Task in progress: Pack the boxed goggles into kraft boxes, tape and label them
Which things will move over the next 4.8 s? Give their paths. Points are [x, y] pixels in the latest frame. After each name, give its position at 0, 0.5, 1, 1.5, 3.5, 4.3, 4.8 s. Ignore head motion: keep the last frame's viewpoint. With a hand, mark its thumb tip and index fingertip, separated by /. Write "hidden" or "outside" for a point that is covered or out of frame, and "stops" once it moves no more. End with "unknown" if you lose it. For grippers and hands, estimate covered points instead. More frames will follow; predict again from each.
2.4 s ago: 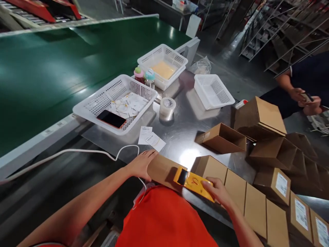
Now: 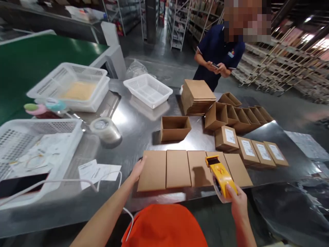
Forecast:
yellow tape dispenser: [221, 177] [201, 137] [197, 137] stops
closed kraft box: [153, 170] [156, 170] [157, 167] [152, 170] [139, 168] stops
closed kraft box: [178, 169] [178, 169] [178, 169] [178, 173] [164, 165] stops
closed kraft box: [199, 168] [199, 168] [199, 168] [201, 172] [185, 168] stops
closed kraft box: [218, 163] [218, 163] [218, 163] [220, 172] [200, 166] [177, 196] [177, 196]
closed kraft box: [238, 169] [238, 169] [238, 169] [238, 169] [220, 171] stops
strip of white shipping labels: [108, 172] [108, 172] [108, 172] hidden [114, 167] [140, 186] [141, 192]
left hand: [148, 155]/[151, 160] [162, 180]/[153, 158] [164, 176]/[153, 155] [161, 187]/[163, 169] [104, 171]/[97, 167] [127, 181]/[128, 176] [112, 162]/[114, 166]
right hand: [226, 182]/[225, 183] [201, 142]/[201, 141] [196, 140]/[196, 137] [238, 176]/[246, 175] [186, 176]/[192, 172] [140, 182]/[139, 179] [144, 195]/[141, 190]

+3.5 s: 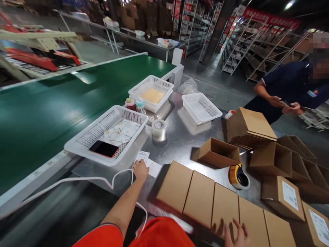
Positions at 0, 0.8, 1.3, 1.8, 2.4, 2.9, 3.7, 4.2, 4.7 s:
closed kraft box: [253, 224] outside stops
strip of white shipping labels: [153, 167] [180, 205] [182, 214] [185, 208] [189, 201] [186, 206] [165, 215] [117, 225] [59, 242]
left hand: [147, 167]/[143, 161] [174, 194]/[174, 188] [163, 166]/[163, 171] [158, 158]/[158, 165] [184, 197]/[181, 198] [156, 206]/[159, 181] [159, 210]/[149, 220] [105, 213]/[100, 231] [49, 222]/[51, 236]
right hand: [225, 222]/[230, 219] [189, 204]/[186, 199] [194, 224]/[187, 213] unknown

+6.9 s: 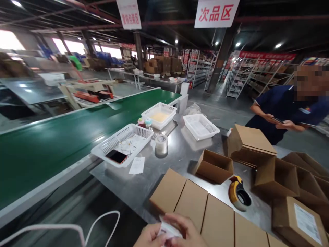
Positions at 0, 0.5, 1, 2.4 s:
strip of white shipping labels: [169, 232] [148, 245] [131, 238] [166, 217]
right hand: [174, 243]/[168, 216] [157, 228]/outside [189, 198]/[188, 191] [169, 225]/[174, 207]

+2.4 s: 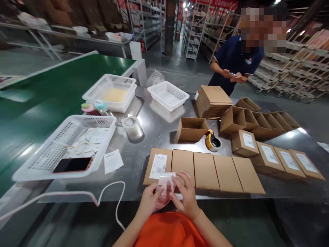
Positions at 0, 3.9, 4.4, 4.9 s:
strip of white shipping labels: [167, 187] hidden hidden [253, 218]
white shipping label: hidden [210, 167] [215, 173] [215, 173]
right hand: [172, 192]/[171, 177] [198, 174]/[195, 163] unknown

